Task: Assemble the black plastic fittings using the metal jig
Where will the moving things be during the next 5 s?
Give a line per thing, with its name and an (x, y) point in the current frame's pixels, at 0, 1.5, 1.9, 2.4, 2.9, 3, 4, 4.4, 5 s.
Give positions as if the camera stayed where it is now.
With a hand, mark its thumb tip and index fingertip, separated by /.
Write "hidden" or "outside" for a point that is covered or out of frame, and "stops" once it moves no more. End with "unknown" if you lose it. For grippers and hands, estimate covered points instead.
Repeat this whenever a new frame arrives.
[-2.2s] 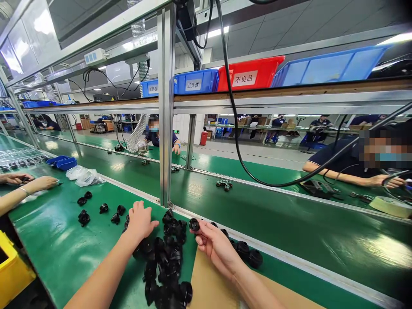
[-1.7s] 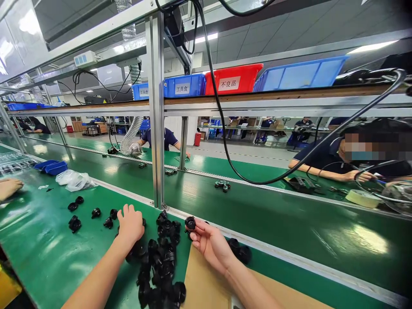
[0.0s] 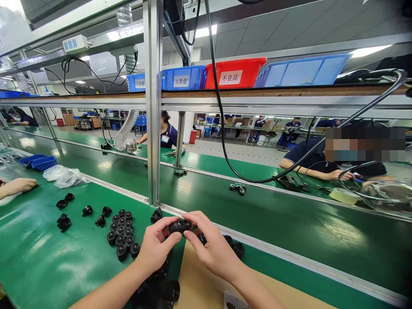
black plastic fitting with stem: (185, 226) (187, 232) (185, 235) (188, 228) (188, 225) (186, 227) hidden hidden hidden
round black plastic cap: (175, 227) (177, 233) (176, 235) (178, 228) (178, 224) (177, 227) hidden hidden hidden
black plastic fitting with stem: hidden hidden hidden hidden hidden hidden hidden (185, 252) (192, 236)
round black plastic cap: hidden hidden hidden hidden hidden hidden hidden (144, 211) (173, 226)
left hand: (181, 234)/(181, 220) (181, 239)/(185, 225) (183, 242)/(187, 228) (179, 235)/(177, 211) (173, 230)/(177, 212) (166, 224)/(173, 206) (134, 224)/(132, 220) (146, 217)/(144, 214) (178, 231)/(174, 224)
right hand: (188, 231)/(180, 218) (189, 240)/(183, 229) (188, 233)/(187, 237) (188, 235)/(183, 227) (187, 229)/(184, 223) (185, 232)/(182, 226) (172, 256)/(174, 250) (183, 255)/(184, 249) (192, 244)/(188, 238)

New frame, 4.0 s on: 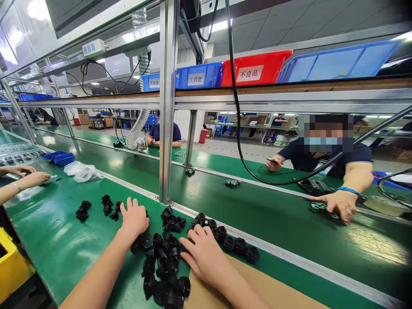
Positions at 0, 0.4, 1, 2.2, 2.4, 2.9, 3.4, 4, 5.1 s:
black plastic fitting with stem: hidden (195, 250) (203, 234) (197, 223) (197, 224) (197, 225) (198, 228) stops
round black plastic cap: hidden (155, 207) (184, 223) (187, 223) (188, 224) (188, 226) (188, 228) stops
left hand: (145, 219)/(143, 215) (156, 213)/(155, 210) (189, 229)/(185, 221) (190, 229)/(191, 214) (189, 229)/(192, 215) (191, 233)/(194, 221) (193, 235)/(196, 222) (194, 235)/(195, 223) (194, 236)/(196, 225)
right hand: (183, 252)/(184, 247) (193, 252)/(194, 247) (203, 242)/(199, 236) (196, 227)/(192, 219) (197, 230)/(192, 220) (197, 230)/(194, 223) (198, 232)/(193, 225) (201, 235)/(190, 226) (201, 235)/(195, 227)

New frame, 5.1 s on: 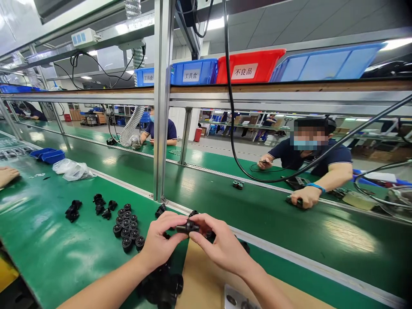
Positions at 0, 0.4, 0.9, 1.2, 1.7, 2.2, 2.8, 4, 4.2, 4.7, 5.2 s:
black plastic fitting with stem: (192, 227) (192, 222) (185, 236) hidden hidden hidden hidden hidden hidden hidden hidden
round black plastic cap: (182, 227) (181, 222) (178, 240) hidden hidden hidden hidden hidden hidden hidden hidden
black plastic fitting with stem: hidden hidden hidden hidden hidden (179, 252) (187, 232) (193, 227) (192, 228) (193, 230) (193, 232)
round black plastic cap: hidden hidden hidden hidden hidden hidden (168, 218) (183, 227) (182, 227) (183, 231) (183, 232)
left hand: (187, 234)/(189, 223) (182, 227)/(183, 209) (152, 197)/(154, 189) (131, 205)/(136, 203) (127, 200)/(121, 199) (133, 204)/(130, 199) (175, 223)/(176, 206) (186, 234)/(190, 219) (186, 235)/(188, 218) (188, 238)/(190, 224) (189, 240)/(190, 226)
right hand: (193, 233)/(188, 225) (193, 227)/(189, 218) (184, 242)/(180, 235) (189, 236)/(183, 227) (179, 257)/(174, 255) (178, 261)/(173, 245) (189, 242)/(184, 228) (197, 234)/(186, 223) (197, 232)/(186, 221) (192, 234)/(193, 234) (193, 233)/(194, 232)

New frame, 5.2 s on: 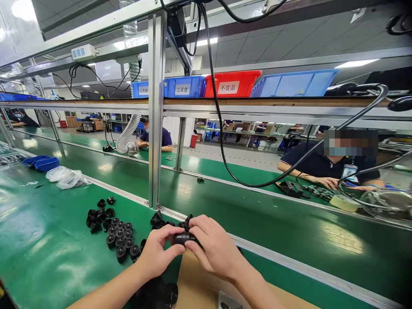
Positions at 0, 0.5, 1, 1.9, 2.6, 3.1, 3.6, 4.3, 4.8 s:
black plastic fitting with stem: (189, 239) (186, 232) (185, 229) (178, 244) (179, 245) hidden hidden hidden hidden
round black plastic cap: (179, 239) (177, 232) (176, 231) (178, 249) (178, 252) hidden hidden hidden hidden
black plastic fitting with stem: hidden hidden hidden (171, 293) (183, 293) (194, 224) (191, 231) (187, 235) (186, 237)
left hand: (184, 247)/(186, 233) (181, 240)/(178, 218) (179, 235)/(179, 221) (132, 258)/(142, 240) (137, 258)/(142, 245) (181, 241)/(172, 234) (183, 240)/(181, 230) (184, 242)/(185, 226) (183, 242)/(185, 227)
right hand: (188, 239)/(190, 239) (190, 240)/(185, 230) (187, 234)/(184, 226) (183, 252)/(177, 245) outside/(179, 290) (200, 227)/(193, 217) (192, 236)/(188, 226) (191, 241)/(180, 230) (191, 243)/(182, 237)

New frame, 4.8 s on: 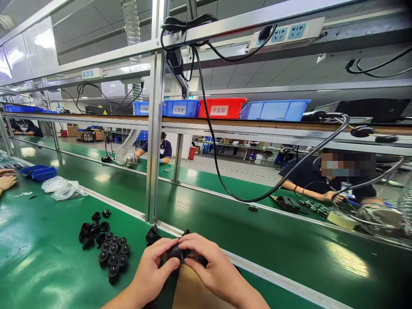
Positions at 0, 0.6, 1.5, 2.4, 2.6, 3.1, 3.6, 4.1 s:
black plastic fitting with stem: (182, 253) (182, 257) (183, 252) (174, 275) (175, 270) (177, 259) stops
round black plastic cap: (174, 253) (173, 257) (174, 251) (172, 278) (172, 275) (174, 267) stops
round black plastic cap: hidden hidden hidden hidden hidden hidden (141, 238) (158, 243)
left hand: (179, 258)/(182, 242) (181, 267)/(180, 241) (176, 258)/(175, 234) (131, 231)/(145, 226) (127, 250)/(134, 237) (127, 259)/(128, 248) (140, 242)/(142, 240) (160, 245)/(168, 235)
right hand: (187, 259)/(178, 253) (184, 260)/(177, 248) (185, 261)/(180, 251) (173, 280)/(174, 280) (174, 277)/(169, 270) (167, 295)/(161, 294) (179, 255)/(172, 245) outside

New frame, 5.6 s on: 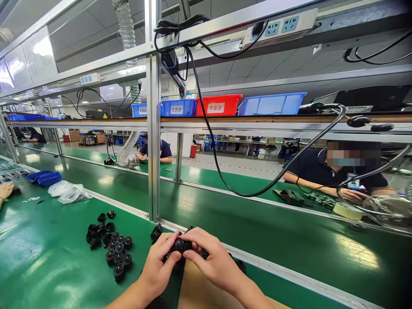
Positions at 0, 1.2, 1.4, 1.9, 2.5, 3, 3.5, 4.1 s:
black plastic fitting with stem: (186, 246) (186, 246) (185, 246) (186, 249) (187, 248) (193, 238) (251, 276) (260, 298)
round black plastic cap: (178, 246) (177, 248) (175, 247) (176, 248) (177, 248) (184, 242) (243, 283) outside
left hand: (179, 252)/(182, 232) (182, 255)/(181, 238) (181, 253)/(180, 238) (181, 255)/(179, 235) (180, 254)/(175, 230) (172, 250)/(171, 229) outside outside/(226, 279)
right hand: (187, 252)/(178, 241) (187, 254)/(181, 244) (186, 251)/(182, 243) (189, 243)/(191, 257) (186, 251)/(180, 244) (192, 241)/(187, 235) (250, 271)/(245, 277) (257, 294)/(252, 291)

